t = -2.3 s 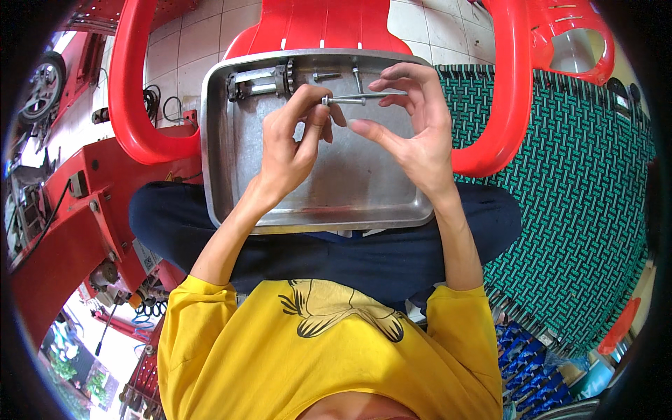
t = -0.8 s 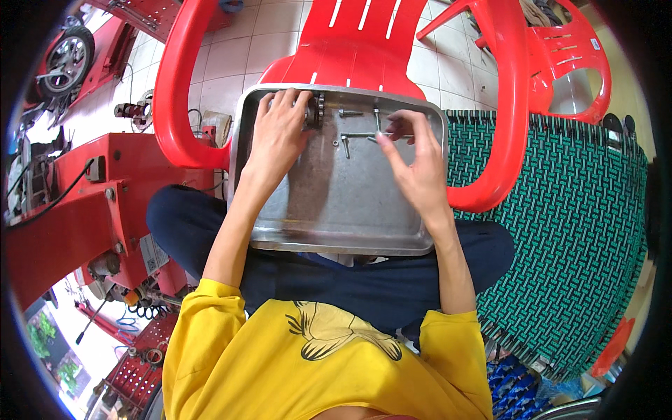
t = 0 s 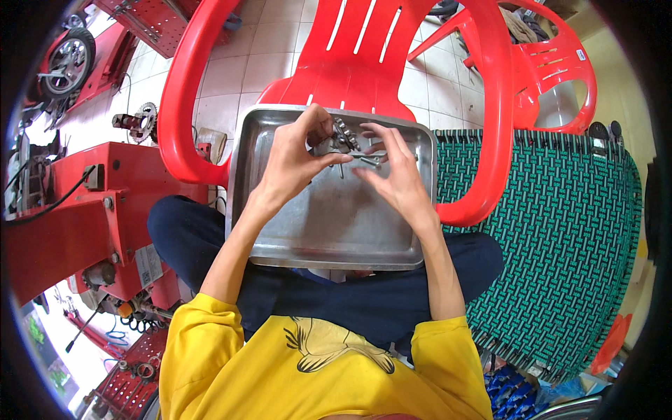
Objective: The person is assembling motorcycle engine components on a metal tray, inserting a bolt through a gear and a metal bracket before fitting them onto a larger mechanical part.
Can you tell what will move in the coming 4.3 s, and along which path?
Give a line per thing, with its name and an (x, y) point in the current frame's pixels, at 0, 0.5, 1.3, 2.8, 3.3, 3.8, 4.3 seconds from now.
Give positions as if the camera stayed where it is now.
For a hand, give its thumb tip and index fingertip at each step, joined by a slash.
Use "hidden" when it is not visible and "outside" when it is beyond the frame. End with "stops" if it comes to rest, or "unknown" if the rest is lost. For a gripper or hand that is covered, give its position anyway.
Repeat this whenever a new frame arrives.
metal bracket assembly with gear: (334, 136) (356, 140) (325, 131) (329, 142) (338, 134) (343, 153) (338, 155)
silver hex bolt with nut: (371, 140) (371, 140) (371, 140) (367, 127) (386, 120) (374, 132) (365, 137)
left hand: (351, 159)/(327, 129) (355, 158)/(342, 121) (355, 148)/(332, 120) (305, 113)/(305, 113) (344, 138)/(328, 108) (332, 174)/(333, 137) (324, 170)/(330, 136)
right hand: (355, 174)/(366, 124) (348, 163)/(368, 119) (381, 130)/(388, 115) (366, 122)/(363, 123) (389, 117)/(383, 114) (372, 128)/(376, 126) (364, 140)/(371, 131)

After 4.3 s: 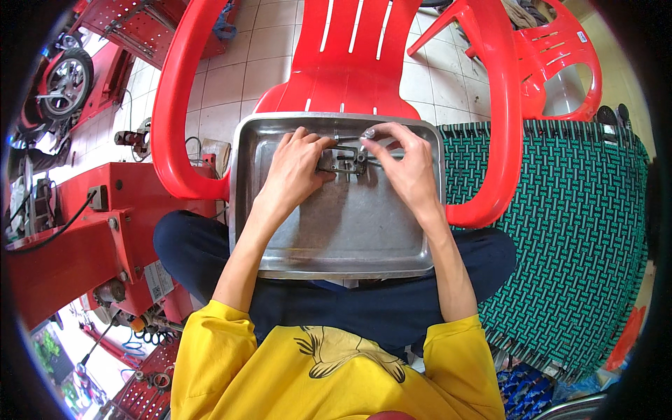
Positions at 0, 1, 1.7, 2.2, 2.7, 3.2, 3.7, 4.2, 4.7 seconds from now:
silver hex bolt with nut: (366, 141) (363, 152) stops
right hand: (365, 144)/(372, 133) (360, 158)/(374, 145) (356, 161)/(365, 129) (367, 154)/(366, 145) (358, 161)/(364, 138) (366, 156)/(370, 141) (362, 156)/(367, 141) (360, 163)/(369, 142) (365, 159)/(370, 145)

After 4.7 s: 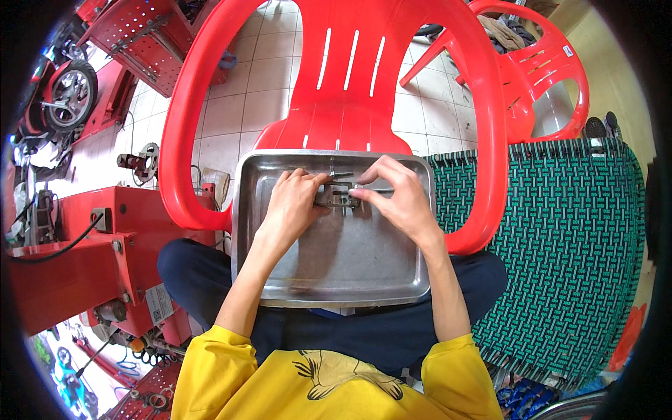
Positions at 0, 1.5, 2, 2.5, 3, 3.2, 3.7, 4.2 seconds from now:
metal bracket assembly with gear: (335, 195) (331, 206) (329, 214) (329, 221) (329, 226) stops
silver hex bolt with nut: (356, 190) (357, 207) (357, 217) (356, 219) (357, 227) (356, 227) (356, 229) (356, 234)
left hand: (324, 211)/(327, 177) (317, 217)/(323, 190) (316, 228)/(322, 201) (318, 237)/(322, 206) (315, 240)/(323, 207) (315, 241)/(324, 209) stops
right hand: (359, 194)/(364, 180) (356, 219)/(361, 200) (358, 228)/(358, 207) (360, 230)/(365, 210) (361, 241)/(359, 221) (360, 237)/(361, 218) (363, 241)/(361, 221) (353, 250)/(341, 221)

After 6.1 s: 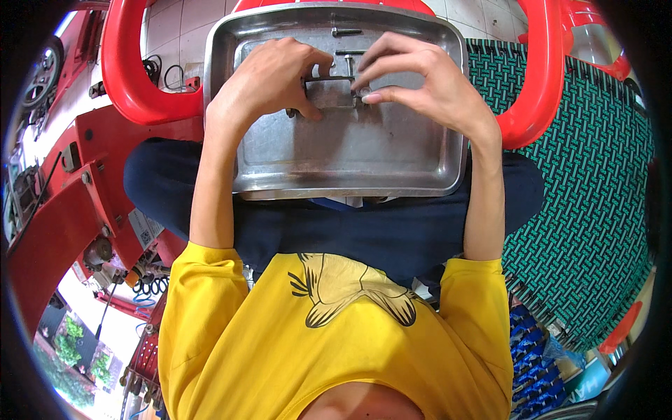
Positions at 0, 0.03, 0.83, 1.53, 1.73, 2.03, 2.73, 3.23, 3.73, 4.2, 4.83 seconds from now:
metal bracket assembly with gear: (326, 93) (325, 93) (325, 92) (322, 93) (324, 95) (334, 109) (360, 119) (347, 120) (344, 120) (355, 104) (332, 72)
silver hex bolt with nut: (361, 92) (361, 93) (361, 87) (363, 88) (361, 85) (357, 77) (359, 80) (329, 81) (324, 81) (354, 76) (370, 67)
left hand: (309, 111)/(321, 70) (310, 110)/(321, 70) (306, 112)/(320, 70) (310, 110)/(311, 74) (311, 116)/(310, 77) (338, 129)/(323, 52) (339, 97)/(343, 73) (324, 96)/(330, 69) (325, 95)/(327, 71) (330, 95)/(322, 69) (349, 105)/(346, 38)
right hand: (369, 108)/(381, 82) (370, 106)/(379, 82) (363, 102)/(371, 77) (340, 101)/(359, 72) (351, 97)/(365, 71) (348, 82)/(362, 72) (357, 89)/(369, 68) (350, 101)/(355, 87) (339, 99)/(361, 68) (350, 87)/(367, 72) (382, 69)/(383, 67)

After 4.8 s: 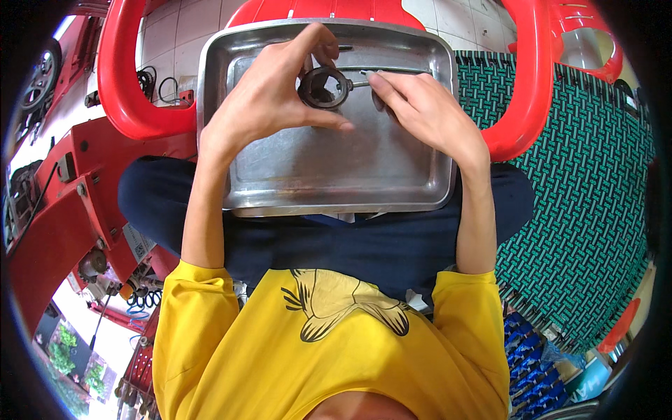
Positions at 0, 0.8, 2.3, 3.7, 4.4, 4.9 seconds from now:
left hand: (340, 123)/(338, 56) (330, 126)/(335, 71) (325, 123)/(337, 66) (329, 131)/(341, 70) (333, 127)/(338, 68) (330, 125)/(336, 67)
right hand: (373, 86)/(374, 83) (364, 83)/(373, 89) (365, 86)/(373, 52) (367, 92)/(371, 46) (362, 101)/(366, 61) (364, 87)/(370, 47)

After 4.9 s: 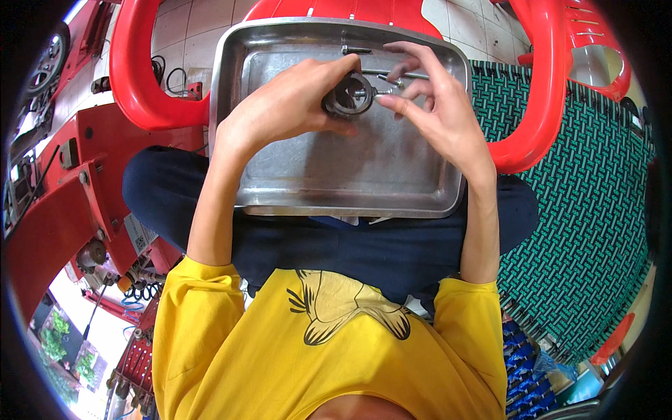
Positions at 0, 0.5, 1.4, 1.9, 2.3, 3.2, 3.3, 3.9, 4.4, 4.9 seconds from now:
metal bracket assembly with gear: (349, 96) (348, 99) (349, 99) (351, 100) (351, 103) (351, 103) (351, 101) (351, 102) (353, 101) (344, 112)
silver hex bolt with nut: (384, 93) (384, 100) (383, 100) (385, 97) (384, 104) (385, 102) (385, 99) (384, 99) (337, 73) (312, 108)
left hand: (345, 127)/(355, 70) (344, 129)/(358, 70) (345, 128)/(358, 72) (346, 127)/(358, 74) (345, 131)/(359, 75) (345, 127)/(358, 76) (345, 126)/(357, 77) (344, 129)/(359, 75) (326, 126)/(321, 82) (311, 102)/(317, 83)
right hand: (384, 92)/(391, 52) (383, 98)/(389, 62) (383, 87)/(382, 71) (393, 78)/(387, 62) (384, 85)/(384, 79) (382, 108)/(391, 91) (382, 112)/(393, 97) (389, 97)/(393, 82) (397, 80)/(406, 63) (341, 134)/(357, 70)

